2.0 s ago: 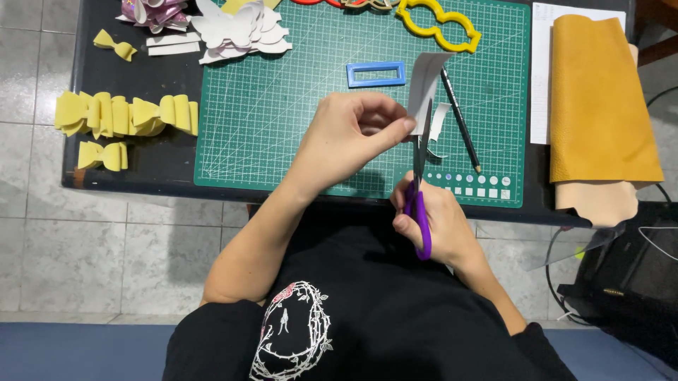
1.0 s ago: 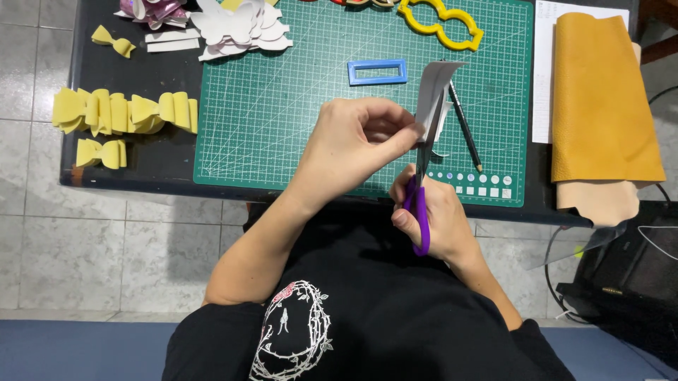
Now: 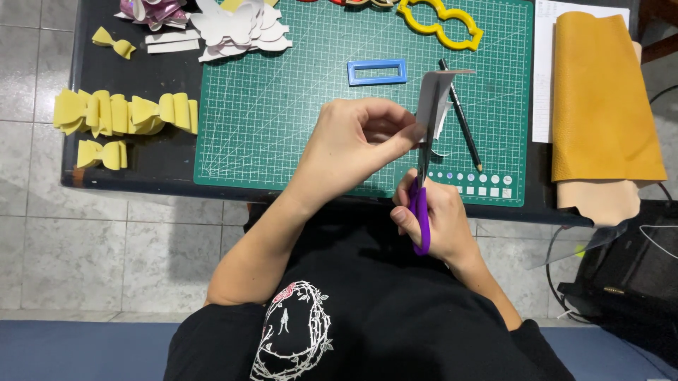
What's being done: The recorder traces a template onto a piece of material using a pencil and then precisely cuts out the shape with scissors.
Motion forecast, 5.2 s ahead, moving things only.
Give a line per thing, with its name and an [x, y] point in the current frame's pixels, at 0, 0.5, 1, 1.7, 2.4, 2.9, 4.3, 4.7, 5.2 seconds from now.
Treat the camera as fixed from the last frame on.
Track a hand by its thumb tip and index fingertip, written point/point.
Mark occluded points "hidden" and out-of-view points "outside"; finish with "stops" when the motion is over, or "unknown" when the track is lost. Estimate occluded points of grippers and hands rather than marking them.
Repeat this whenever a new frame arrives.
white strip with shiny pink backing: [428, 104] [423, 110] [423, 110] [417, 112] [421, 114] [414, 116] [417, 138] [418, 145] [420, 147]
left hand: [420, 131]/[421, 128] [415, 118]/[419, 118] [414, 118]/[417, 119] [407, 104]/[412, 104] [413, 113]/[416, 115] [415, 98]/[409, 104] [419, 106]/[417, 108] [421, 111]/[419, 115] [419, 108]/[418, 109]

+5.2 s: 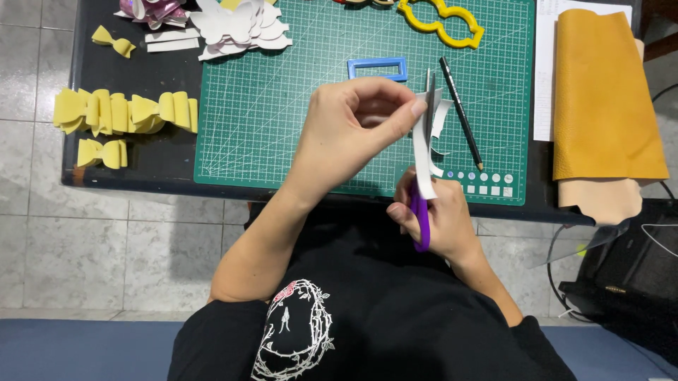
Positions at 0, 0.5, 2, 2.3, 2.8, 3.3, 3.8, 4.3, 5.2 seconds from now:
purple-handled scissors: [422, 173] [423, 172] [470, 172] [487, 171] [496, 170] [506, 130] [515, 123] [435, 175] [439, 173]
white strip with shiny pink backing: [421, 146] [413, 159] hidden [238, 22] stops
narrow white strip with shiny pink backing: hidden [430, 157] [412, 151] [412, 151] [416, 107] [458, 112] [459, 117] [455, 88] [461, 102]
left hand: [420, 106]/[419, 107] [424, 116]/[420, 123] unknown
right hand: [387, 204]/[405, 210] [391, 200]/[401, 200] [432, 202]/[439, 210] [443, 194]/[452, 201] [448, 190]/[454, 194] [440, 149]/[444, 146] [447, 143]/[447, 144] [399, 220]/[408, 203] [401, 214]/[410, 199]

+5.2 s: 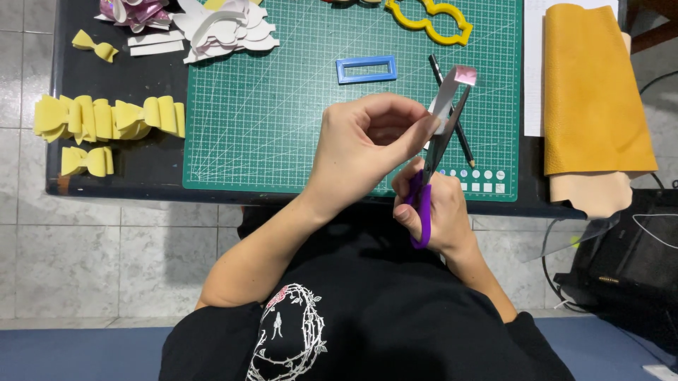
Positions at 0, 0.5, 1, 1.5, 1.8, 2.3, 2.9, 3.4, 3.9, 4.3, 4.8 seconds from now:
narrow white strip with shiny pink backing: [444, 99] [446, 102] [447, 102] [445, 105] [443, 93] [446, 101] [445, 102] [443, 103] [444, 108] [442, 108] [435, 111]
left hand: [434, 123]/[434, 122] [435, 125]/[434, 125] [435, 125]/[436, 126] [436, 125]/[434, 121] [439, 109]/[434, 113] [440, 120]/[438, 119] [440, 118]/[435, 119] [438, 111]/[435, 113] [440, 115]/[437, 118] [438, 115]/[436, 118] [435, 104]/[433, 102]

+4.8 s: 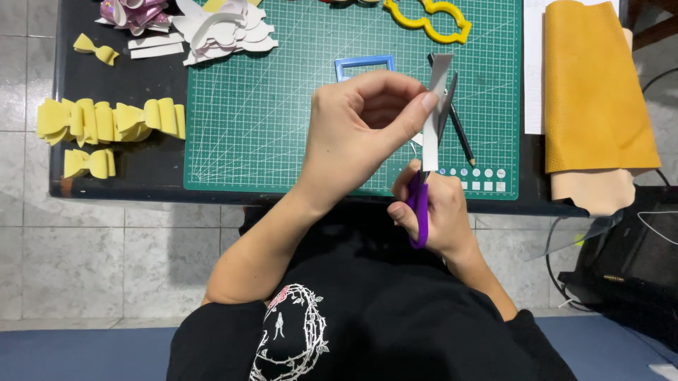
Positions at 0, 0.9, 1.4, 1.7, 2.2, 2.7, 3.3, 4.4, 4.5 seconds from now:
purple-handled scissors: [425, 171] [430, 170] [433, 164] [432, 163] [494, 146] [516, 143] [498, 144] [516, 148] [516, 148]
narrow white strip with shiny pink backing: [432, 111] [434, 120] [437, 125] [435, 125] [396, 111] [382, 176] [356, 174] [209, 25] [209, 25]
left hand: [433, 105]/[430, 102] [436, 110]/[434, 112] [437, 114]/[434, 118] [438, 114]/[435, 118] [399, 102]/[400, 96] [366, 165]/[371, 163] [341, 160]/[349, 157] [272, 94]/[265, 68] [302, 129]/[303, 108]
right hand: [390, 206]/[404, 205] [391, 203]/[407, 202] [395, 201]/[407, 196] [394, 197]/[407, 195] [461, 187]/[447, 176] [491, 168]/[523, 134] [506, 175]/[515, 136] [440, 122]/[432, 102] [433, 119]/[429, 102]

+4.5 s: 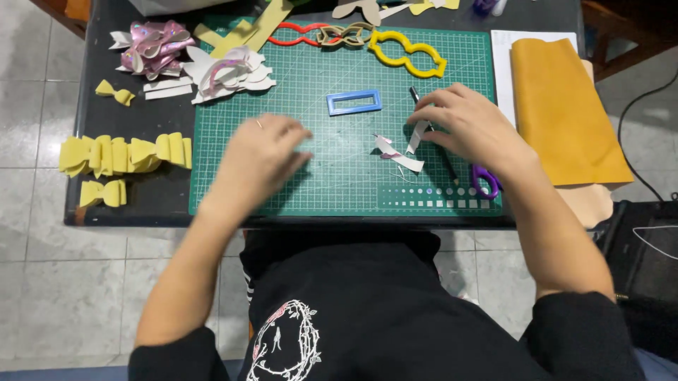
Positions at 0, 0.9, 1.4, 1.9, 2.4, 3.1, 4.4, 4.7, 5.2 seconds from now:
long white and pink scrap: [400, 158] [397, 131] [364, 94] [368, 100] [385, 126] [431, 13] [437, 15] stops
yellow felt strip: [230, 40] [230, 40] [230, 40] [230, 40] [230, 40] [230, 40] [230, 40] [230, 40] [245, 33]
left hand: [305, 150]/[306, 131] [382, 113]/[378, 113] [333, 80]/[330, 83] [346, 83]/[339, 86] [370, 110]/[365, 110] [397, 237]/[444, 192] [390, 314]/[395, 280] [367, 239]/[353, 235] [352, 235]/[343, 232]
right hand: [423, 137]/[418, 122] [455, 159]/[450, 145] [421, 189]/[410, 166] [442, 242]/[432, 226] [425, 181]/[422, 166] [456, 13]/[443, 9] [369, 183]/[368, 177] [314, 75]/[309, 72] [255, 26]/[247, 2]

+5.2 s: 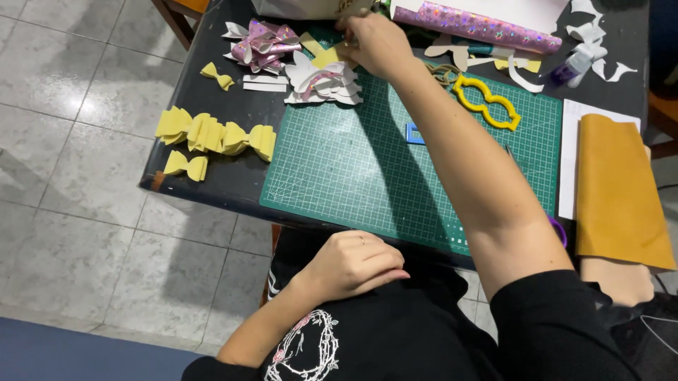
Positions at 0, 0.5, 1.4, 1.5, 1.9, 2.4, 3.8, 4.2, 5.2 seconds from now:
yellow felt strip: [333, 54] [342, 47] [435, 222] stops
bronze rounded bow template: [440, 72] [440, 72] [440, 72] [440, 72] [440, 86] [414, 106] [416, 72] [459, 184] [443, 223]
small bronze bow-tail template: [430, 85] [430, 85] [430, 85] [430, 85] [432, 89] [401, 110] stops
left hand: [407, 273]/[397, 267] [395, 251]/[388, 246] [396, 241]/[396, 218] [397, 236]/[393, 214] [395, 228]/[390, 210] [392, 227]/[388, 210] [415, 250]/[409, 226] [409, 244]/[403, 213] [420, 233]/[426, 197]
right hand: [341, 50]/[341, 28] [375, 34]/[374, 28] [482, 193]/[470, 177] [472, 147]/[464, 127] [441, 99]/[437, 76] [413, 121]/[410, 94] [415, 87]/[433, 91] [462, 197]/[465, 169] [441, 230]/[457, 201]

